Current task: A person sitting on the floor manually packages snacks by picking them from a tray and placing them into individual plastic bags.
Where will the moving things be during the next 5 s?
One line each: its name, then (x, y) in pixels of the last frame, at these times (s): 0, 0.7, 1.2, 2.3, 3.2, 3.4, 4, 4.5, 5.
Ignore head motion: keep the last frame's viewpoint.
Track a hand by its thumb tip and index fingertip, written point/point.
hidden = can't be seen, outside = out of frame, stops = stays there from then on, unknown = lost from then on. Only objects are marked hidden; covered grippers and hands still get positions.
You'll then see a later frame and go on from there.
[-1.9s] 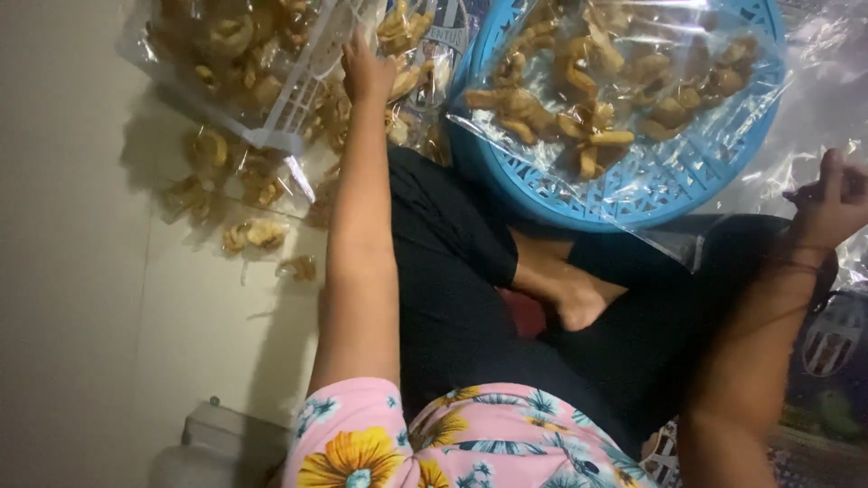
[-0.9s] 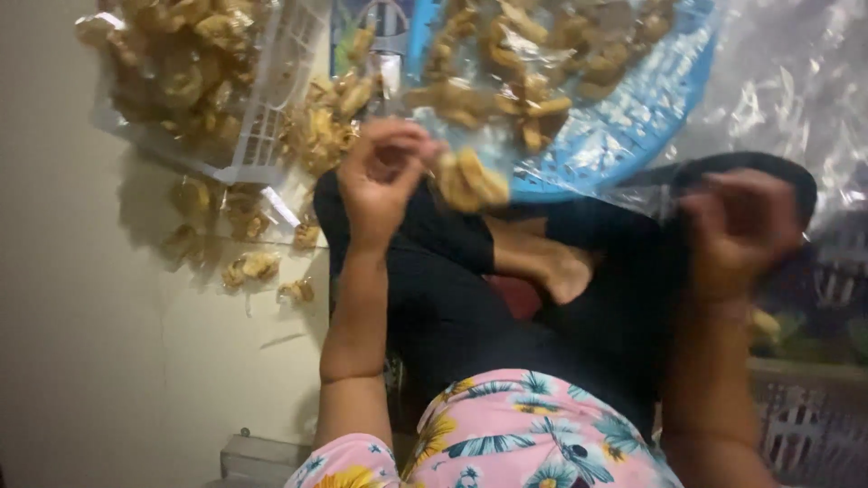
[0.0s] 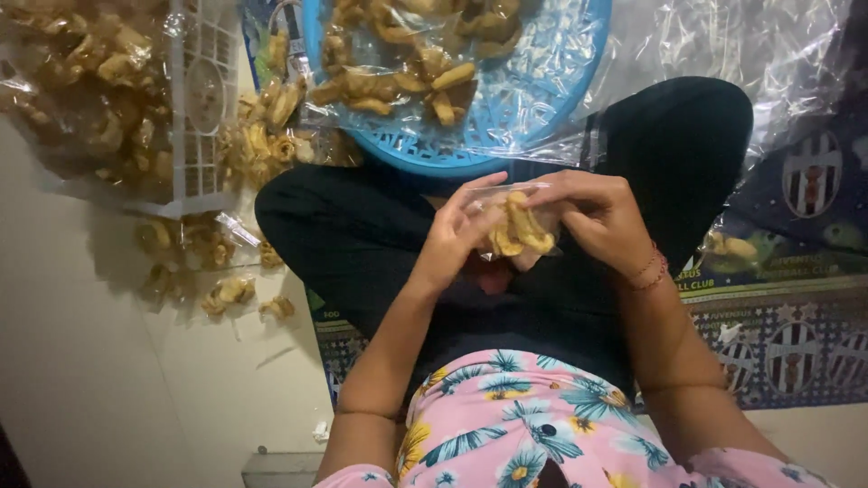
small clear packet of curled snacks: (519, 225) (582, 148) (674, 98) (507, 72) (496, 48) (495, 47) (501, 49) (499, 50) (499, 59)
left hand: (500, 215)/(503, 173) (594, 190)/(611, 163) (579, 114)/(566, 55) (575, 112)/(586, 76) (535, 100)/(521, 51) (536, 99)/(520, 49) (536, 96)/(520, 44) (538, 95)/(522, 44) (473, 89)/(460, 59)
right hand: (546, 199)/(526, 201) (603, 167)/(590, 147) (705, 103)/(686, 91) (536, 100)/(523, 94) (530, 41)/(527, 45) (525, 38)/(526, 41) (556, 18)/outside (550, 29)/(558, 25) (627, 131)/(623, 129)

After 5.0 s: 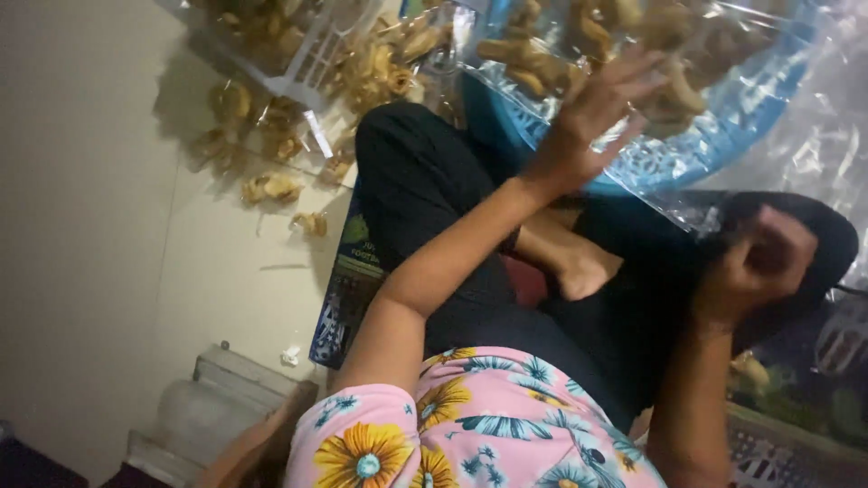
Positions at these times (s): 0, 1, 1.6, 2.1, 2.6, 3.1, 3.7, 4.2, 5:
small clear packet of curled snacks: (420, 41) (419, 40) (426, 22) (621, 181) (632, 209) (696, 250) (758, 168) (697, 154) (699, 159)
large clear plastic bag of snack packets: (637, 65) (637, 65) (637, 65) (637, 65) (637, 65) (637, 65) (637, 65) (595, 83) (597, 80)
left hand: (643, 113)/(664, 80) (396, 49)/(400, 18) (391, 24)/(400, 21) (598, 172)/(598, 151) (626, 225)/(626, 185) (677, 258)/(703, 267) (630, 221)/(655, 210) (707, 231)/(725, 161) (673, 164)/(731, 128)
right hand: (761, 219)/(763, 215) (551, 230)/(551, 233) (556, 227)/(556, 222) (614, 194)/(662, 142) (631, 233)/(662, 191) (692, 247)/(707, 213) (761, 162)/(805, 138) (718, 174)/(721, 142) (713, 173)/(725, 142)

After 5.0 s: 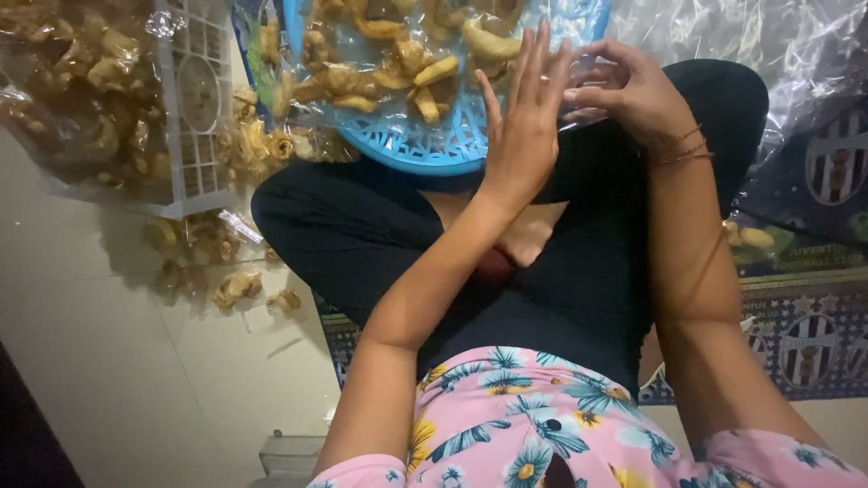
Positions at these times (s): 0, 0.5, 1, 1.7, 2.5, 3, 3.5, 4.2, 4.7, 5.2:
small clear packet of curled snacks: (491, 47) (491, 47) (491, 47) (491, 47) (491, 47) (491, 47) (461, 57) (471, 55) (426, 90) (426, 90)
small clear packet of curled snacks: (548, 95) (547, 94) (470, 120) hidden hidden hidden hidden hidden hidden hidden
large clear plastic bag of snack packets: (434, 57) (430, 62) (425, 69) (425, 51) (428, 47) (426, 48) (423, 47) (423, 46) (424, 51) (418, 42)
left hand: (538, 104)/(567, 45) (559, 93)/(598, 50) (566, 120)/(620, 79) (499, 109)/(488, 60) (477, 111)/(472, 62) (470, 122)/(469, 76) (471, 123)/(473, 80) (472, 119)/(479, 81) (473, 121)/(479, 82) (459, 112)/(466, 71)
right hand: (571, 99)/(569, 62) (569, 89)/(568, 51) (520, 92)/(518, 90) (503, 117)/(508, 115) (626, 51)/(627, 52) (522, 42)/(535, 21) (479, 64)/(495, 55) (496, 74)/(506, 66) (506, 15)/(514, 21) (594, 92)/(603, 88)

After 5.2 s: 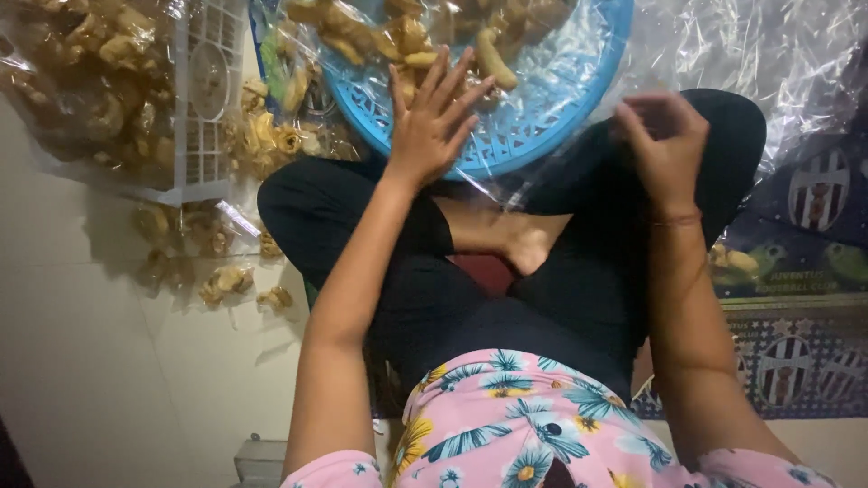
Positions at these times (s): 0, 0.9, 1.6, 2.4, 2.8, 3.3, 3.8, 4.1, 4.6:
large clear plastic bag of snack packets: (441, 47) (444, 50) (450, 69) (444, 64) (441, 56) (435, 41) (431, 53) stops
left hand: (480, 117)/(491, 78) (489, 159)/(505, 122) (429, 197)/(444, 174) (376, 137)/(407, 149) (430, 164)/(428, 147) (507, 117)/(509, 68) (505, 119)/(512, 75) (487, 124)/(462, 74) (395, 117)/(380, 73)
right hand: (615, 108)/(623, 105) (599, 85)/(595, 70) (591, 129)/(559, 100) (576, 43)/(579, 62) (571, 43)/(576, 67) (569, 43)/(573, 45) (487, 76)/(491, 16) (498, 66)/(509, 2) (497, 66)/(511, 3)

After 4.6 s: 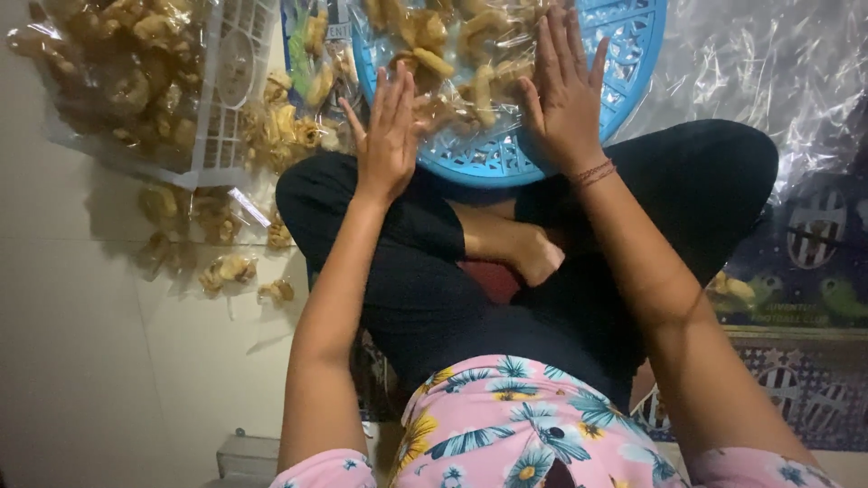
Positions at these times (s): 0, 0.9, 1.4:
large clear plastic bag of snack packets: (458, 57) (468, 58) (469, 30)
left hand: (419, 120)/(409, 77) (468, 115)/(478, 70) (468, 93)/(475, 37)
right hand: (524, 81)/(543, 23) (559, 77)/(569, 32) (664, 76)/(670, 38)

